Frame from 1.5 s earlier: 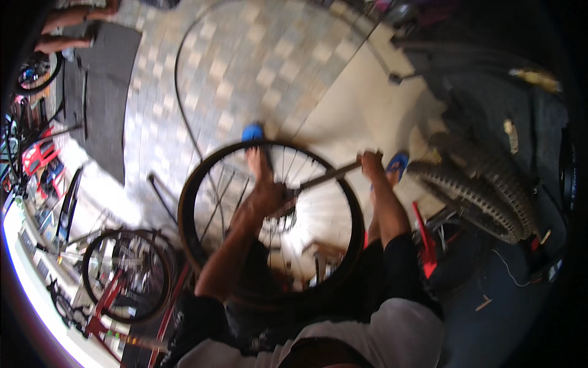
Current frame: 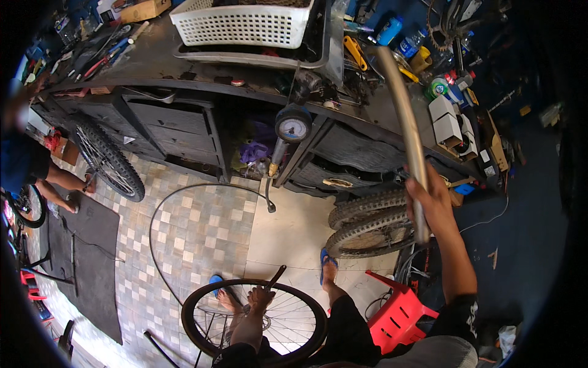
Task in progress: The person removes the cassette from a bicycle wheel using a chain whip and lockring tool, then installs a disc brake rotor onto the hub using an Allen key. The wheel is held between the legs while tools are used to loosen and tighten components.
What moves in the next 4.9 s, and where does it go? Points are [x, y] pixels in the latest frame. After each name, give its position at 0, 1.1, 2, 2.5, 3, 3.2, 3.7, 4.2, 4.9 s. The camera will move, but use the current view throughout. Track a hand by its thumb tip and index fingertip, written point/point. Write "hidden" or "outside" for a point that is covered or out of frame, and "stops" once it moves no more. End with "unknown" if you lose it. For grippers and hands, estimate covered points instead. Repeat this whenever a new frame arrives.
black bicycle wheel with tan sidewall and disc rotor: [254, 322] [306, 348] [252, 321] [234, 311] [231, 312] [230, 311] stops
long metal pipe: [408, 138] [350, 62] [350, 62] hidden hidden hidden hidden hidden hidden
rusty adjustable wrench: [274, 280] [341, 204] hidden hidden hidden hidden hidden hidden hidden
bicycle cassette sprockets: hidden [295, 337] [253, 307] [258, 301] stops
left hand: [274, 293]/[262, 290] [319, 234]/[306, 190] [212, 338]/[208, 344] [199, 316]/[196, 317] [194, 316]/[192, 317] [196, 315]/[194, 316] [193, 312]/[192, 313] [196, 309]/[195, 309] [194, 305]/[194, 306]
right hand: [408, 179]/[406, 166] [367, 220]/[359, 192] [272, 239]/[274, 232] [257, 294]/[266, 297] [258, 298]/[258, 294] [257, 296]/[262, 297] [260, 299]/[255, 294] [255, 295]/[261, 296] [257, 295]/[262, 296]

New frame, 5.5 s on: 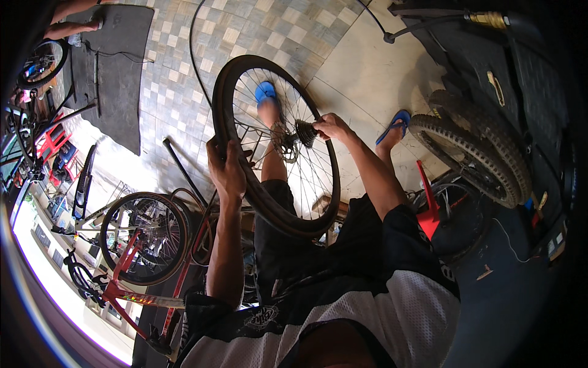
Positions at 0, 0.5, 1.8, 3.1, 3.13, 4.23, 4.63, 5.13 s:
left hand: [230, 140]/[229, 138] [228, 144]/[226, 142] [223, 148]/[221, 146] [220, 152]/[221, 151] stops

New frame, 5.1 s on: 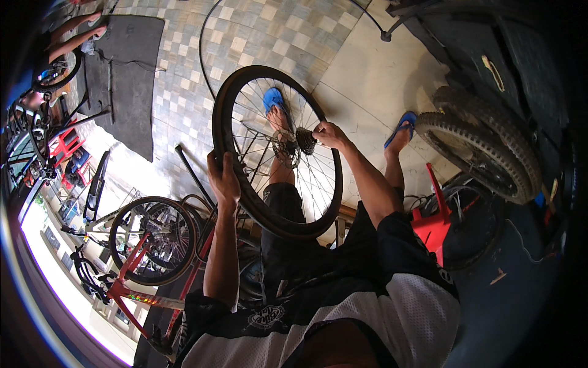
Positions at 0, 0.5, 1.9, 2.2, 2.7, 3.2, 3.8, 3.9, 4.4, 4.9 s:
black bicycle wheel with tan sidewall and disc rotor: [278, 152] [280, 152] [285, 148] [286, 148] [278, 154] [271, 158] [274, 159] [283, 145] [278, 147] [269, 142]
bicycle cassette sprockets: [306, 141] [306, 140] [309, 138] [310, 138] [315, 134] [322, 134] [346, 119] [350, 117] [368, 106] [384, 102]
left hand: [227, 152]/[224, 153] [228, 151]/[224, 151] [235, 145]/[232, 147] [236, 143]/[233, 145] [243, 143]/[238, 141] [249, 143]/[241, 139] [249, 142]/[242, 139] [251, 138]/[243, 133] [230, 153]/[230, 150] [211, 177]/[204, 173]
right hand: [313, 136]/[316, 134] [313, 137]/[318, 136] [315, 136]/[318, 133] [316, 131]/[321, 135] [323, 133]/[323, 131] [326, 123]/[329, 130] [320, 131]/[323, 135] [314, 132]/[317, 136] [346, 129]/[348, 132] [376, 97]/[398, 102]

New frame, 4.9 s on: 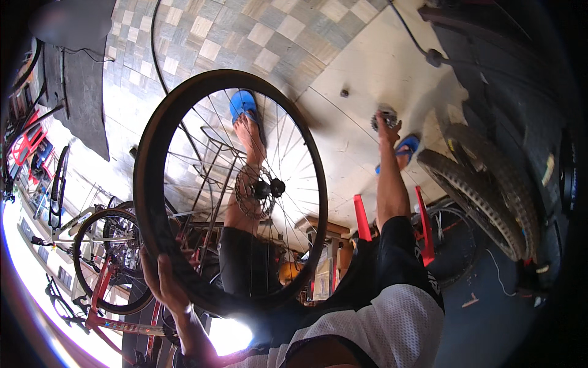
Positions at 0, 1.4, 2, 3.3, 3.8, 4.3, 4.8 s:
black bicycle wheel with tan sidewall and disc rotor: [233, 191] [235, 229] [326, 199] hidden hidden hidden hidden
bicycle cassette sprockets: [384, 120] [367, 162] [494, 295] hidden hidden hidden hidden
left hand: [158, 255]/[150, 239] [184, 238]/[181, 225] [286, 185]/[262, 175] outside unknown
right hand: [375, 111]/[398, 119] [351, 160]/[365, 142] [473, 298]/[505, 274] unknown

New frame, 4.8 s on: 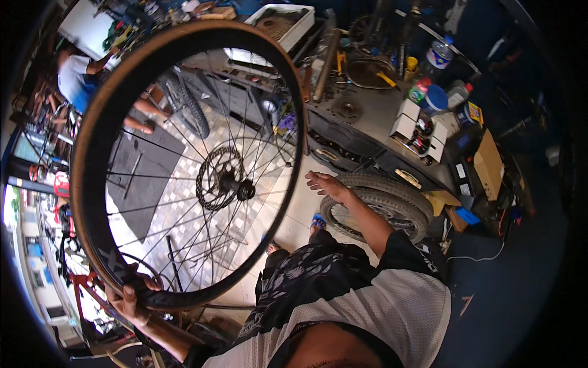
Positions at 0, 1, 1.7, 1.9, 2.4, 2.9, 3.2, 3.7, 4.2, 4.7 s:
black bicycle wheel with tan sidewall and disc rotor: [193, 167] [263, 217] [258, 219] [258, 221] [259, 223] [259, 219] [247, 220] [265, 228] [269, 233] [240, 226]
left hand: [128, 286]/[127, 262] [251, 227]/[248, 226] [279, 251]/[271, 245] [278, 254]/[270, 249] [262, 240]/[250, 231] [250, 226]/[244, 224] [246, 228]/[240, 227] [259, 240]/[249, 240] [263, 245]/[254, 249] [243, 236]/[234, 238]
right hand: [312, 171]/[307, 179] [361, 173]/[365, 169] [321, 217]/[326, 212] [315, 224]/[319, 219] [316, 232]/[321, 231] [331, 243]/[342, 247] [379, 229]/[382, 227] [503, 143]/[504, 141] [483, 138]/[481, 136] [363, 101]/[365, 96]

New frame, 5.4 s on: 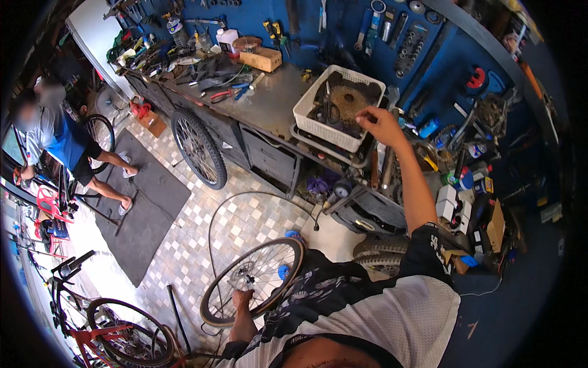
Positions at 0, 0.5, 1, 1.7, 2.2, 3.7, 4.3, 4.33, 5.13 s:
black bicycle wheel with tan sidewall and disc rotor: [253, 281] [250, 268] [250, 269] [263, 306] [313, 318] [316, 332] [320, 334] [322, 340] [317, 339]
blue T-handle Allen key: hidden [356, 67] [395, 68] [403, 241] [375, 271] [332, 306] [342, 312] [342, 312] [301, 333]
left hand: [255, 291]/[248, 296] [250, 282]/[245, 289] [250, 285]/[240, 288] [269, 327]/[257, 325] [321, 335]/[310, 336] [319, 343]/[311, 345] [299, 343]/[289, 343] [293, 343]/[286, 341] [303, 333]/[298, 330]
right hand: [360, 119]/[360, 116] [355, 70]/[360, 63] [387, 66]/[392, 64] [410, 241]/[410, 230] [378, 271]/[371, 257] [330, 309]/[328, 301] [339, 315]/[339, 309] [338, 316]/[339, 310] [302, 333]/[297, 329]

